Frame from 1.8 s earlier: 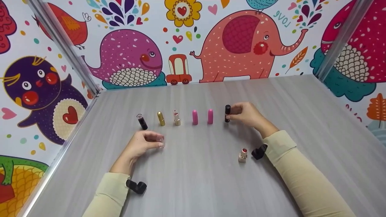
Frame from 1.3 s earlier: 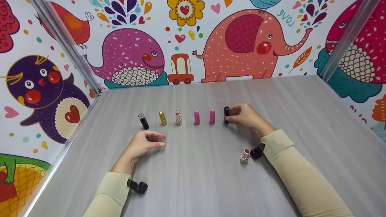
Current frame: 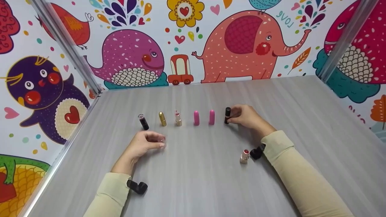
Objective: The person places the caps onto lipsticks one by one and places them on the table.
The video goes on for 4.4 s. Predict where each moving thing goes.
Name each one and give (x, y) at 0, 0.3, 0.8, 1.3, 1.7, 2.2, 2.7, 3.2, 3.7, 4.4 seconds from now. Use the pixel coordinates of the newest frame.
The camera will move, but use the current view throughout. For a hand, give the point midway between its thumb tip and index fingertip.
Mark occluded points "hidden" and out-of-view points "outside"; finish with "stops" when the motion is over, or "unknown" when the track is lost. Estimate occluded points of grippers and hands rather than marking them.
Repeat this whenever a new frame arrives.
red lipstick in rose-gold tube: (244, 157) (244, 157) (244, 157) (244, 157) (244, 157) (244, 157) (245, 155) (243, 154) (242, 152) (240, 147)
right hand: (228, 120) (231, 120) (238, 126) (246, 136) (248, 147) (244, 162) (243, 163) (241, 162) (242, 160) (239, 154)

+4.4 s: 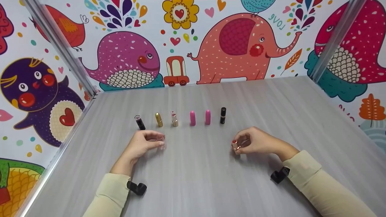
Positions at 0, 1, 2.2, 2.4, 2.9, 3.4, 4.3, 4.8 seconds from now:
red lipstick in rose-gold tube: (235, 146) (230, 142) (215, 151) (213, 152) (211, 153) stops
clear lipstick cap: (162, 142) (178, 136) (199, 145) (200, 146) (203, 148) stops
left hand: (164, 142) (178, 137) (198, 147) (200, 148) (202, 150) (204, 151) (207, 154) (207, 154)
right hand: (235, 153) (230, 149) (217, 157) (215, 158) (212, 160) (209, 158) stops

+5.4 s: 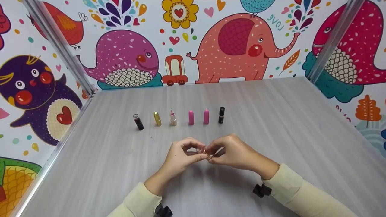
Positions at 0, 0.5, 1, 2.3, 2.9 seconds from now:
red lipstick in rose-gold tube: (207, 154) (207, 153) (212, 146) (235, 116) (237, 116)
clear lipstick cap: (202, 151) (202, 151) (206, 142) (236, 109) (239, 109)
left hand: (206, 154) (206, 154) (201, 147) (161, 122) (156, 126)
right hand: (207, 161) (206, 160) (211, 152) (235, 119) (237, 119)

